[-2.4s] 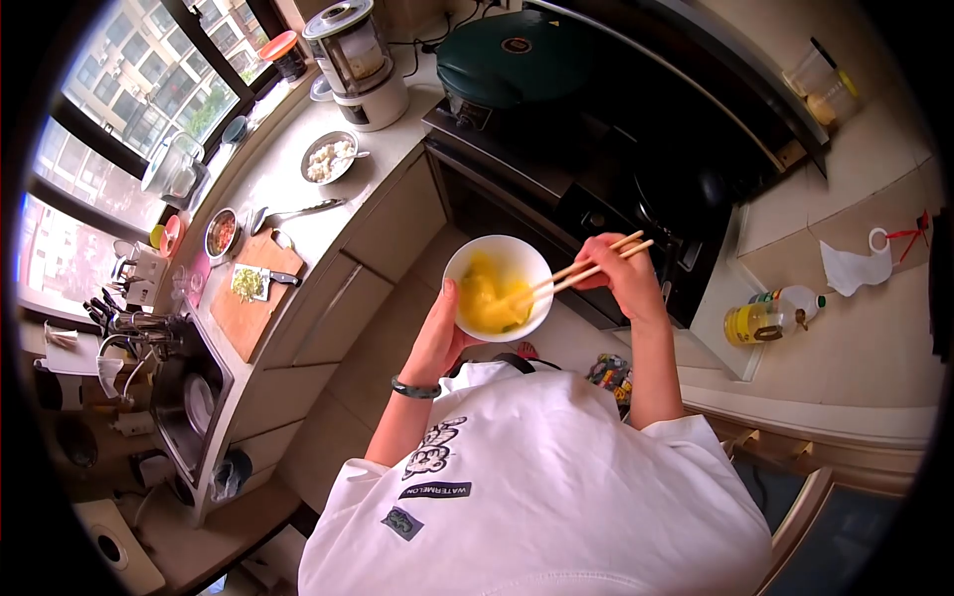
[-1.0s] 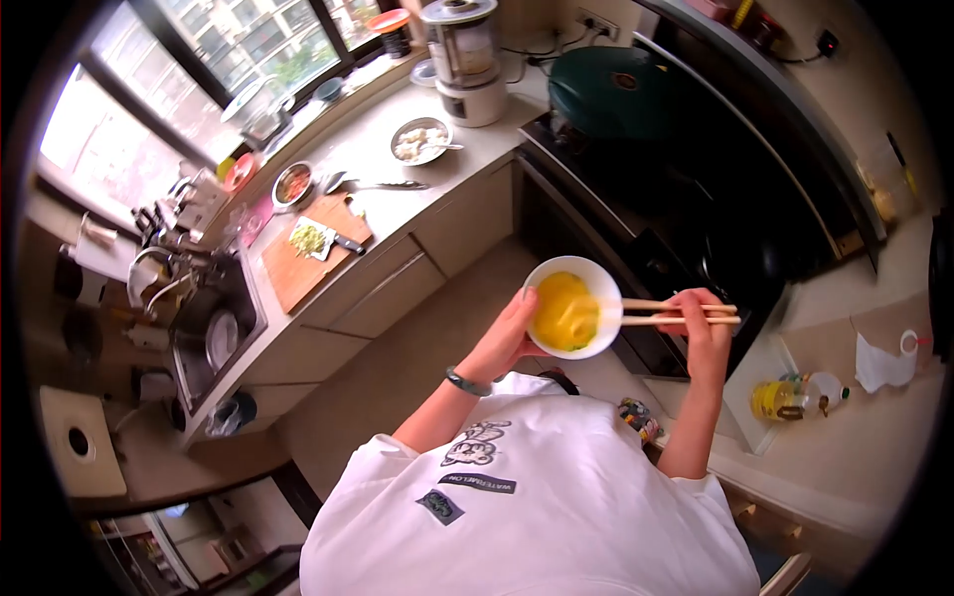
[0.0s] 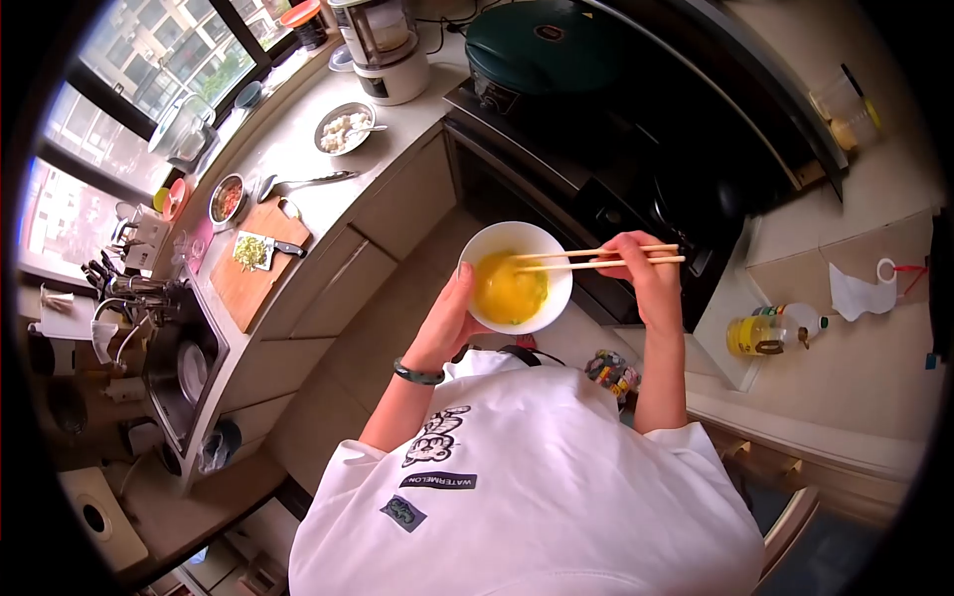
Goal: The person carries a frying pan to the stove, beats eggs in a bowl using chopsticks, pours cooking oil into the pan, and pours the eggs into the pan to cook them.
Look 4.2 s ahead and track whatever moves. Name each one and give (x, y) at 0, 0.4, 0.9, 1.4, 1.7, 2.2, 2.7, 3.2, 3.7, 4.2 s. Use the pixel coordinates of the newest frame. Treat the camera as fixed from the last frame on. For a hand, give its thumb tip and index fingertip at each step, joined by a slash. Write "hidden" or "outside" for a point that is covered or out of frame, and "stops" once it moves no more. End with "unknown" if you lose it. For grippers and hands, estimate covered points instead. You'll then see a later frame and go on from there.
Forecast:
pair of wooden chopsticks: (599, 259) (621, 271) (615, 253) (610, 273) (617, 259) (622, 263) (610, 263) (604, 260) (600, 253) (597, 265)
right hand: (624, 236)/(610, 246) (652, 240)/(637, 256) (630, 233)/(619, 247) (617, 250)/(607, 263) (633, 241)/(621, 253) (631, 235)/(616, 246) (620, 238)/(609, 251) stops

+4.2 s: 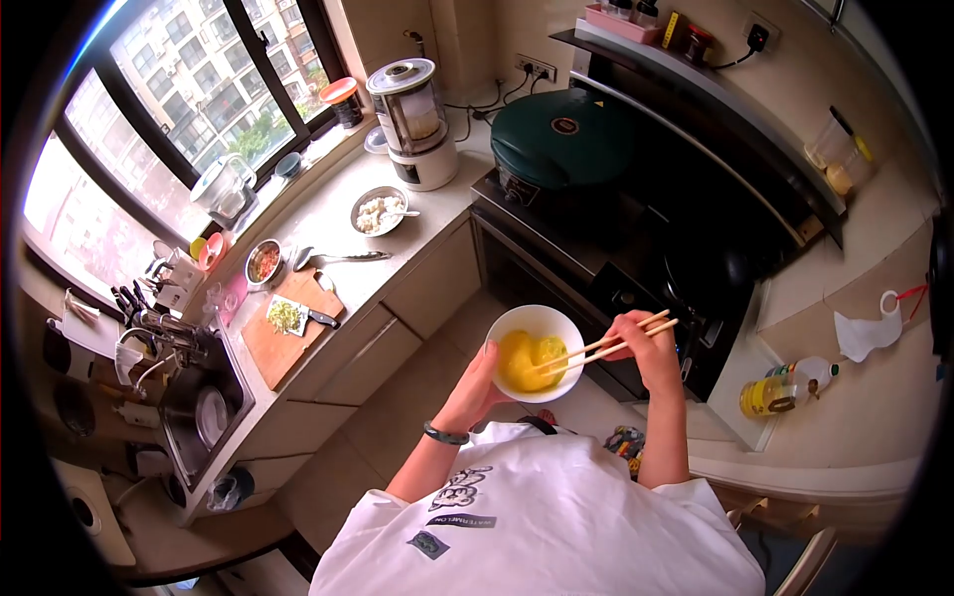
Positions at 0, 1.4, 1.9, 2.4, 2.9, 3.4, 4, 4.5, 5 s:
white bowl: (534, 353) (546, 354) (546, 355) (544, 361) (545, 361) (542, 361) (545, 362) (554, 359) (586, 327)
pair of wooden chopsticks: (605, 346) (627, 338) (641, 342) (626, 352) (628, 341) (632, 355) (615, 353) (614, 366) (589, 389)
left hand: (490, 343)/(518, 341) (503, 341)/(530, 339) (505, 343)/(530, 340) (502, 347)/(530, 346) (500, 345)/(528, 344) (501, 347)/(526, 345) (501, 346)/(530, 346) (519, 350)/(539, 349) (575, 343)/(573, 326)
right hand: (621, 319)/(611, 332) (637, 321)/(625, 331) (647, 323)/(637, 331) (629, 331)/(621, 341) (633, 322)/(623, 333) (632, 334)/(627, 344) (621, 332)/(613, 343) (616, 361)/(615, 359) (591, 410)/(595, 402)

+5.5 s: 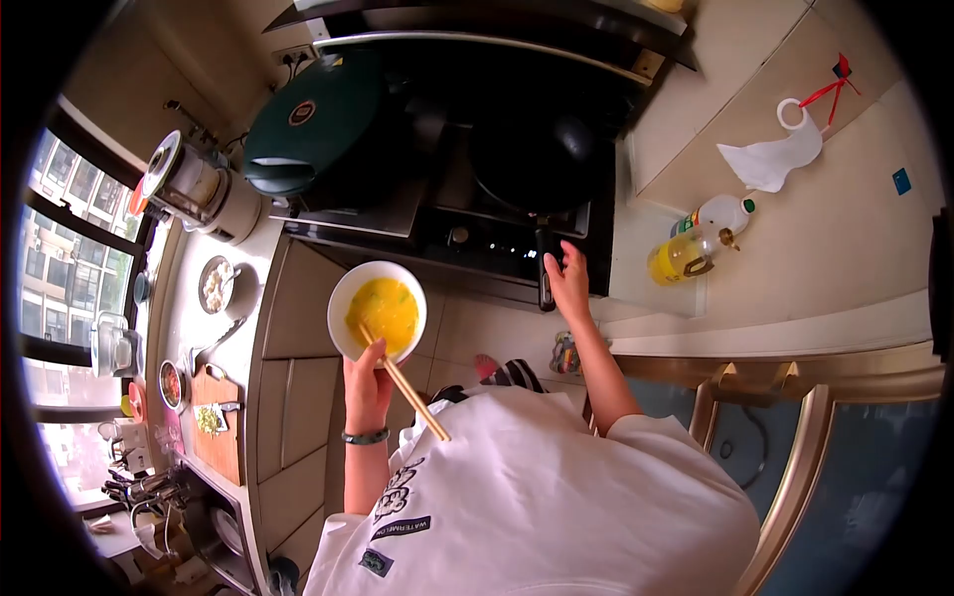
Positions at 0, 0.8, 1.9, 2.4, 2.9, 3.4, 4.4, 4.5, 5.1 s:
white bowl: (377, 311) (369, 308) (363, 303) (362, 299) (356, 315) (372, 308) (426, 250) (424, 252) (414, 224)
pair of wooden chopsticks: (402, 383) (402, 379) (395, 374) (397, 370) (395, 383) (407, 378) (437, 291) (456, 256) (469, 217)
black frying pan: (532, 161) (542, 152) (575, 159) (555, 168) (540, 158) stops
left hand: (379, 342)/(369, 321) (376, 339)/(361, 319) (367, 332)/(364, 314) (366, 327)/(361, 310) (365, 345)/(350, 327) (379, 338)/(365, 320) (413, 270)/(415, 252) (403, 266)/(416, 252) (395, 243)/(405, 230)
right hand: (547, 256)/(555, 248) (559, 249)/(569, 253) (601, 268)/(609, 277) (588, 268)/(597, 275) (549, 261)/(557, 264) (545, 264)/(552, 266) (434, 307)/(432, 298) (452, 252)/(450, 248) (468, 205)/(469, 204)

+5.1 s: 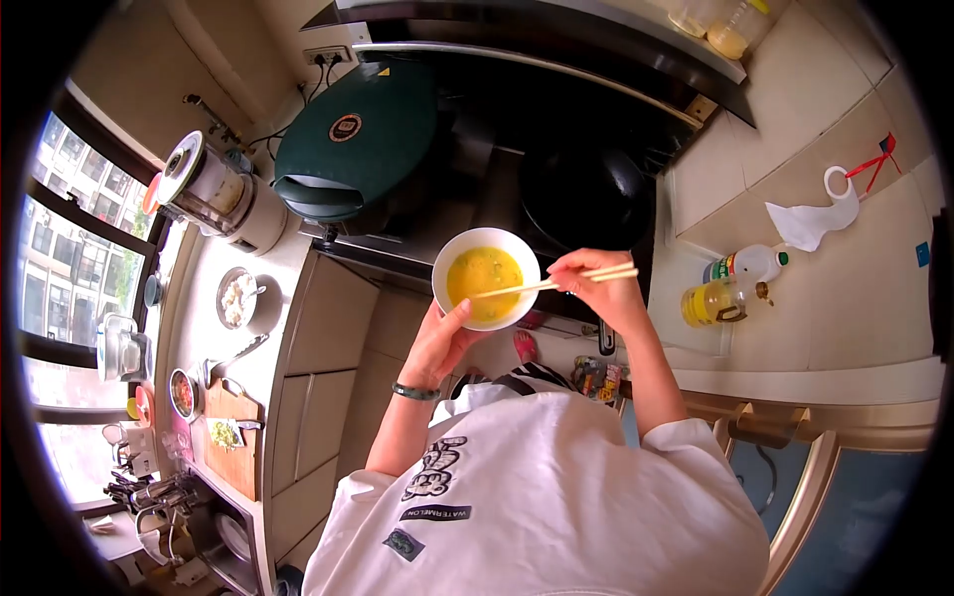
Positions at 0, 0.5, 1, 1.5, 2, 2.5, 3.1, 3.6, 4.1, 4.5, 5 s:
white bowl: (486, 279) (514, 271) (511, 277) (517, 302) (526, 294) (519, 288) stops
pair of wooden chopsticks: (555, 285) (576, 253) (592, 267) (589, 303) (590, 291) (595, 274) (592, 275) (599, 282) (597, 294) (596, 292) (598, 276)
left hand: (469, 301)/(472, 280) (471, 275)/(487, 261) (478, 283)/(487, 266) (486, 308)/(495, 295) (499, 305)/(507, 292) (498, 302)/(502, 289) (486, 286)/(493, 271) (491, 292)/(502, 284) unknown
right hand: (555, 273)/(554, 269) (577, 233)/(572, 239) (597, 250)/(589, 259) (590, 294)/(587, 296) (599, 277)/(588, 285) (606, 260)/(596, 263) (605, 257)/(594, 259) (614, 274)/(603, 271) (610, 283)/(597, 284) (605, 281)/(593, 285) (617, 267)/(605, 266)

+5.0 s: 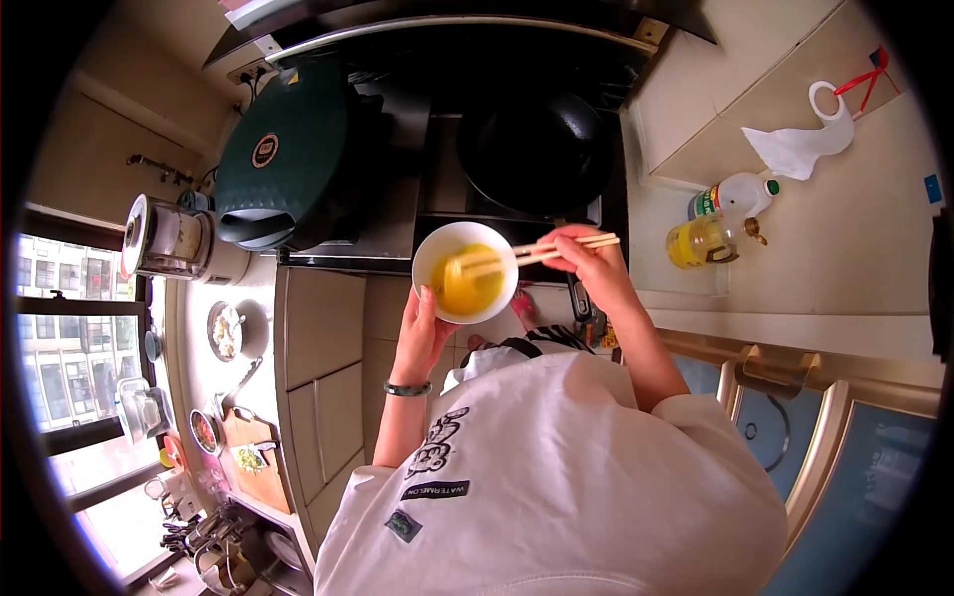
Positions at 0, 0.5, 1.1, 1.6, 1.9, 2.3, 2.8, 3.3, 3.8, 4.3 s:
white bowl: (465, 273) (469, 271) (470, 269) (469, 268) (469, 267) (473, 265) (478, 265) stops
pair of wooden chopsticks: (540, 253) (544, 265) (547, 260) (542, 253) (547, 262) (552, 260) (557, 251) (557, 261) (559, 249) (562, 261)
left hand: (422, 287)/(442, 271) (430, 285)/(443, 267) (432, 282)/(445, 262) (429, 280)/(443, 262) (429, 279)/(443, 260) (434, 276)/(446, 258) (439, 276)/(451, 257) unknown
right hand: (560, 239)/(546, 240) (555, 249)/(544, 253) (559, 245)/(548, 247) (565, 238)/(552, 239) (564, 241)/(553, 244) (568, 242)/(556, 244) (570, 243)/(559, 245) stops

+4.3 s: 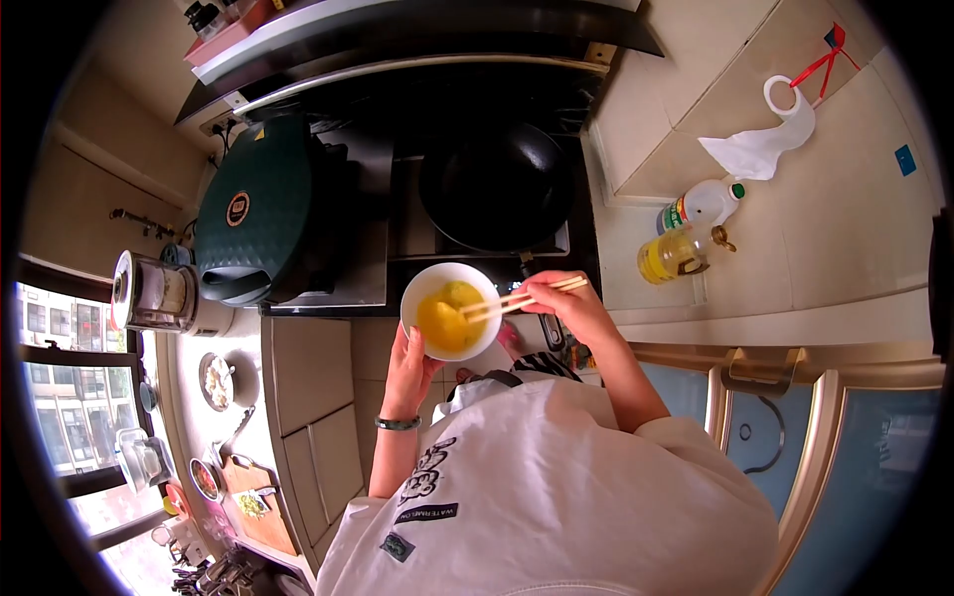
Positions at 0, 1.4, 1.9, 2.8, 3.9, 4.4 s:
white bowl: (450, 311) (491, 198) (484, 196) (518, 147) (510, 131) (508, 132)
pair of wooden chopsticks: (522, 299) (548, 216) (538, 209) (574, 164) (560, 145) (560, 147)
left hand: (414, 326)/(426, 306) (475, 194)/(475, 201) (477, 184)/(464, 194) (515, 164)/(510, 120) (501, 147)/(501, 98) (504, 152)/(496, 101)
right hand: (536, 278)/(525, 284) (556, 207)/(544, 211) (541, 199)/(529, 203) (571, 160)/(570, 155) (560, 149)/(557, 148) (571, 133)/(560, 137)

